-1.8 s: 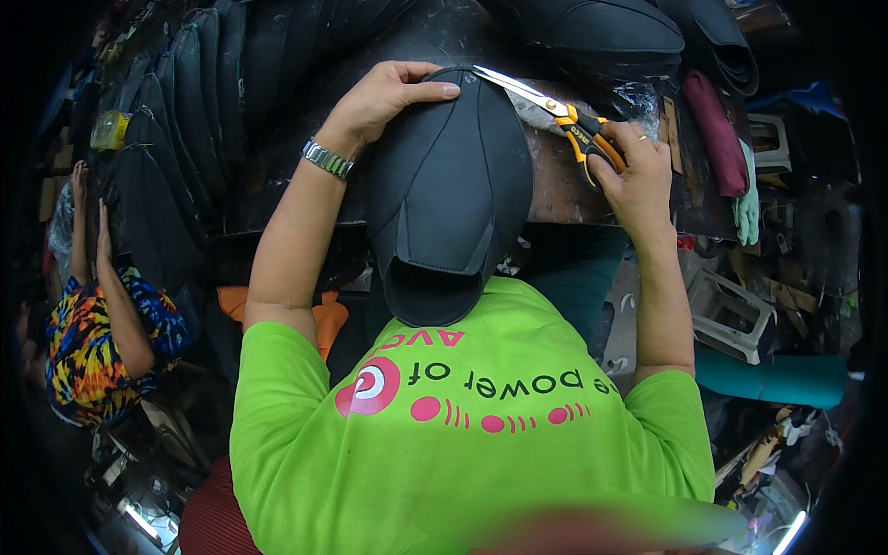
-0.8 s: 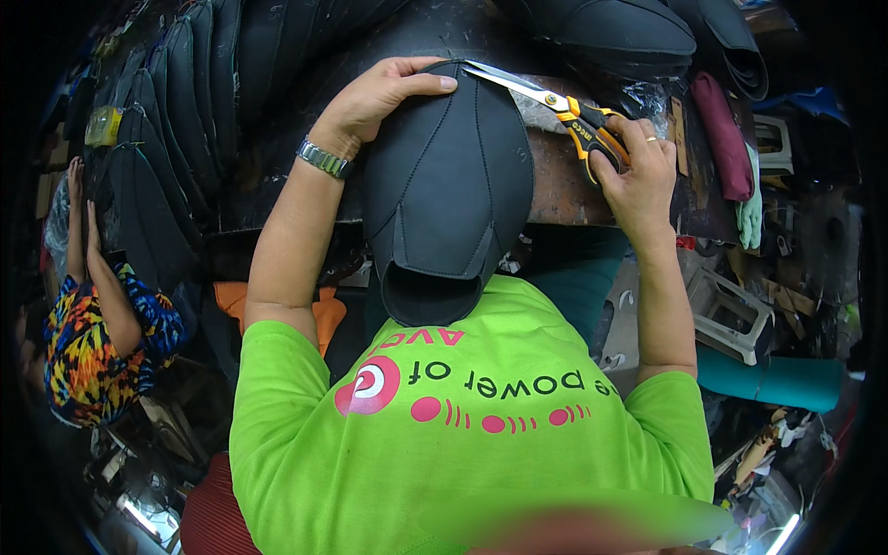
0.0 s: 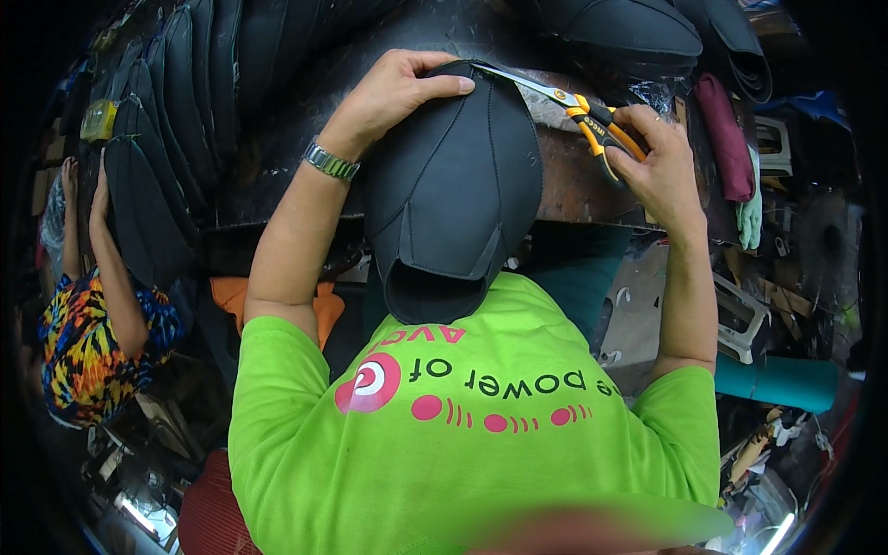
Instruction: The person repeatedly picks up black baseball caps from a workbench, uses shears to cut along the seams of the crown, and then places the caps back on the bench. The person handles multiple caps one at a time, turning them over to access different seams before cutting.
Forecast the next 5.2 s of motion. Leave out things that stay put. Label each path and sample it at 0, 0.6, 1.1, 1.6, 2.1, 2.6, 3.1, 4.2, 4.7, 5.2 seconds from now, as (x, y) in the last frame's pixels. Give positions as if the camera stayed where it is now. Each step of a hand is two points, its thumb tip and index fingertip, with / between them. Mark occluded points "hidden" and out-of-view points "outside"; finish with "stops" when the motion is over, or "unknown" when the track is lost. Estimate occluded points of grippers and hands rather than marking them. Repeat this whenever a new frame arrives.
yellow and black shears: (577, 105) (578, 90) (534, 165) (536, 224) (581, 188) (590, 192) (591, 213) (553, 121) (569, 124) (569, 124)
black stitched cap-like fabric piece: (452, 187) (454, 188) (407, 181) (397, 217) (437, 222) (438, 233) (446, 267) (412, 198) (416, 176) (525, 146)
left hand: (469, 87)/(473, 78) (461, 75)/(467, 76) (320, 50)/(372, 64) (421, 122)/(419, 117) (448, 175)/(452, 163) (468, 197)/(464, 178) (457, 257)/(441, 235) (339, 149)/(323, 123) (366, 88)/(363, 70) (324, 56)/(369, 44)
right hand: (612, 149)/(618, 122) (607, 138)/(604, 120) (589, 214)/(529, 213) (543, 254)/(509, 268) (595, 235)/(614, 203) (619, 230)/(628, 201) (610, 257)/(615, 229) (579, 150)/(592, 128) (492, 303)/(501, 276) (651, 289)/(679, 257)

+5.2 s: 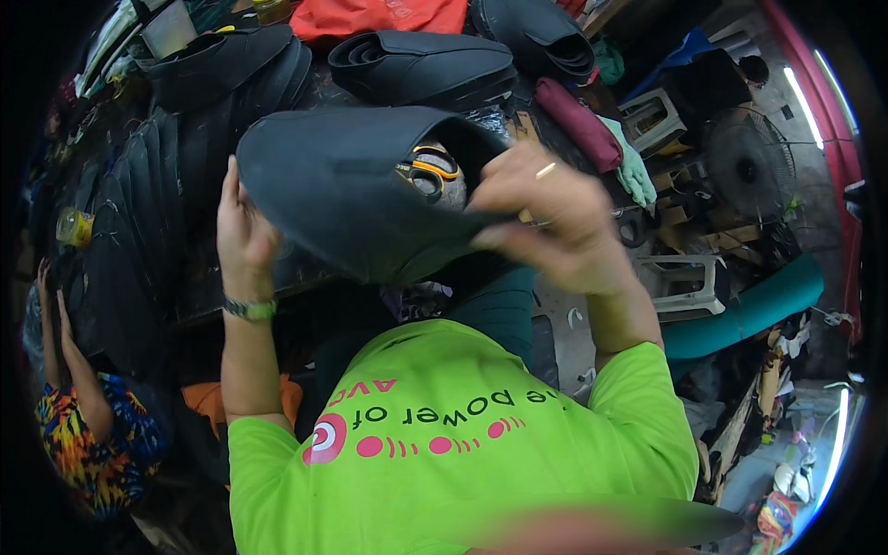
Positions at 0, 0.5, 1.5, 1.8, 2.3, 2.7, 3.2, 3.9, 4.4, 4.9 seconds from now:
yellow and black shears: (420, 169) (420, 169) (420, 169) (420, 169) (409, 173) (456, 188) (407, 213) (413, 216) (429, 192) (397, 146)
black stitched cap-like fabric piece: (372, 191) (457, 71) (537, 40) stops
black cap-like fabric piece with white lining: (222, 67) (222, 67) (222, 67) (224, 65) (300, 194) (320, 222) (337, 232) (337, 244) stops
left hand: (234, 168)/(261, 154) (183, 228)/(227, 133) (291, 182)/(294, 167) (190, 85)/(185, 54) (332, 287)/(321, 259) (265, 203)/(262, 190) (328, 180)/(298, 170) (342, 155)/(323, 153) (345, 140)/(341, 137) (337, 123)/(331, 124)
right hand: (482, 240)/(478, 201) (579, 138)/(575, 113) (506, 108)/(510, 90) (434, 178)/(431, 154) (452, 187)/(456, 176) (496, 199)/(503, 188) (454, 231)/(452, 215) (461, 232)/(453, 214) (462, 218)/(468, 197) (426, 170)/(436, 149)

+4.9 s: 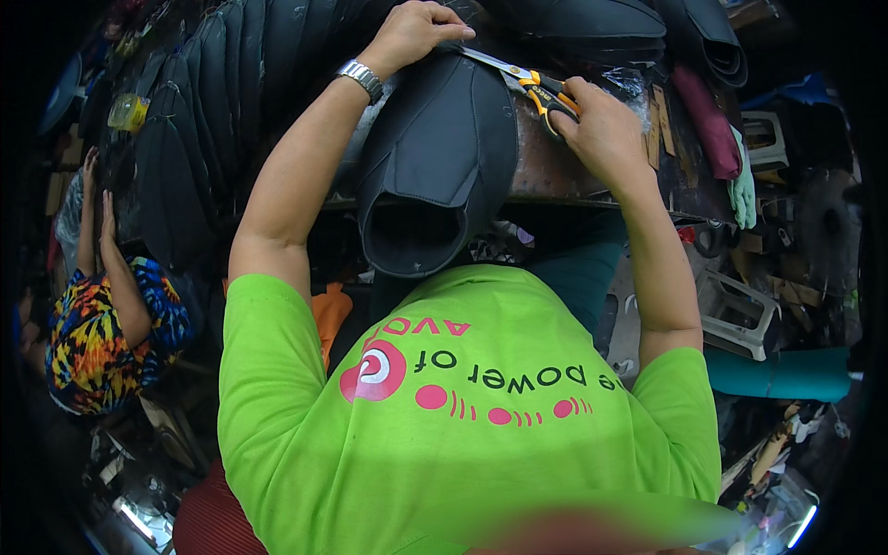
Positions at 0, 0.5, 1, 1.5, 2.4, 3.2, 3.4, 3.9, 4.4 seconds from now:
yellow and black shears: (529, 78) (528, 87) (563, 72) (562, 102) (576, 94) (570, 99) stops
black cap-like fabric piece with white lining: (438, 161) (435, 159) (341, 173) (331, 162) (381, 153) (363, 161) (452, 133) (481, 138) (713, 32)
left hand: (462, 36)/(454, 36) (203, 274)/(298, 225) (280, 268)/(297, 194) (193, 249)/(233, 243) (268, 208)/(298, 205) (317, 234)/(322, 173) (487, 230)/(496, 191) (303, 146)/(322, 133) (372, 150)/(378, 146)
right hand: (555, 112)/(570, 94) (550, 123)/(563, 110) (570, 113)/(572, 106) (582, 150)/(587, 127) (594, 133)/(605, 115) (552, 208)/(584, 151) (468, 261)/(467, 200) (506, 210)/(513, 191) (725, 93)/(733, 84)

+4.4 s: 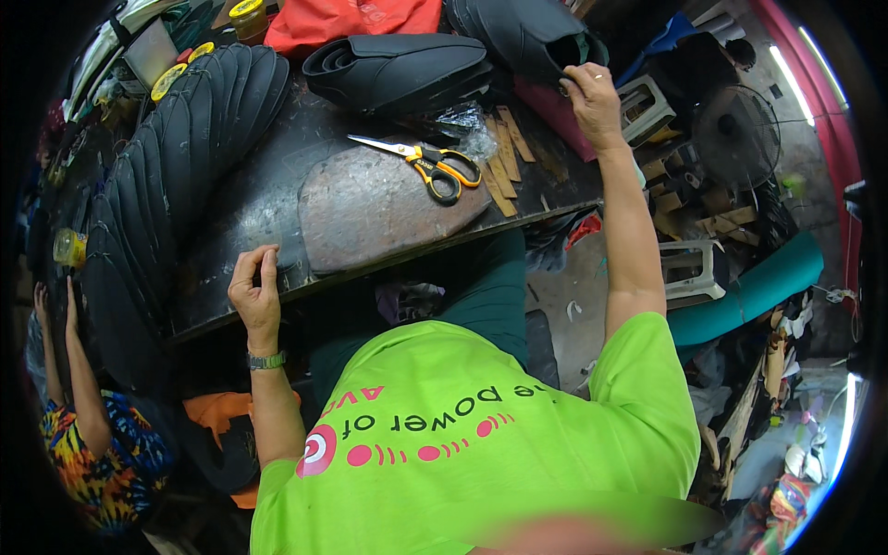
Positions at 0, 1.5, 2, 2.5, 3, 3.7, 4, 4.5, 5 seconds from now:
left hand: (269, 255)/(273, 250) (326, 160)/(327, 150) (316, 97)/(321, 71) (327, 94)/(332, 71) (311, 323)/(303, 310) (143, 355)/(118, 365) (134, 357)/(104, 359) (135, 335)/(103, 329) (154, 339)/(130, 347)
right hand: (560, 81)/(565, 68) (442, 182)/(440, 165) (444, 182)/(440, 167) (444, 183)/(441, 167) (449, 181)/(447, 163) (451, 174)/(456, 155) (453, 172)/(455, 151) (453, 175)/(452, 156) (450, 175)/(449, 159)

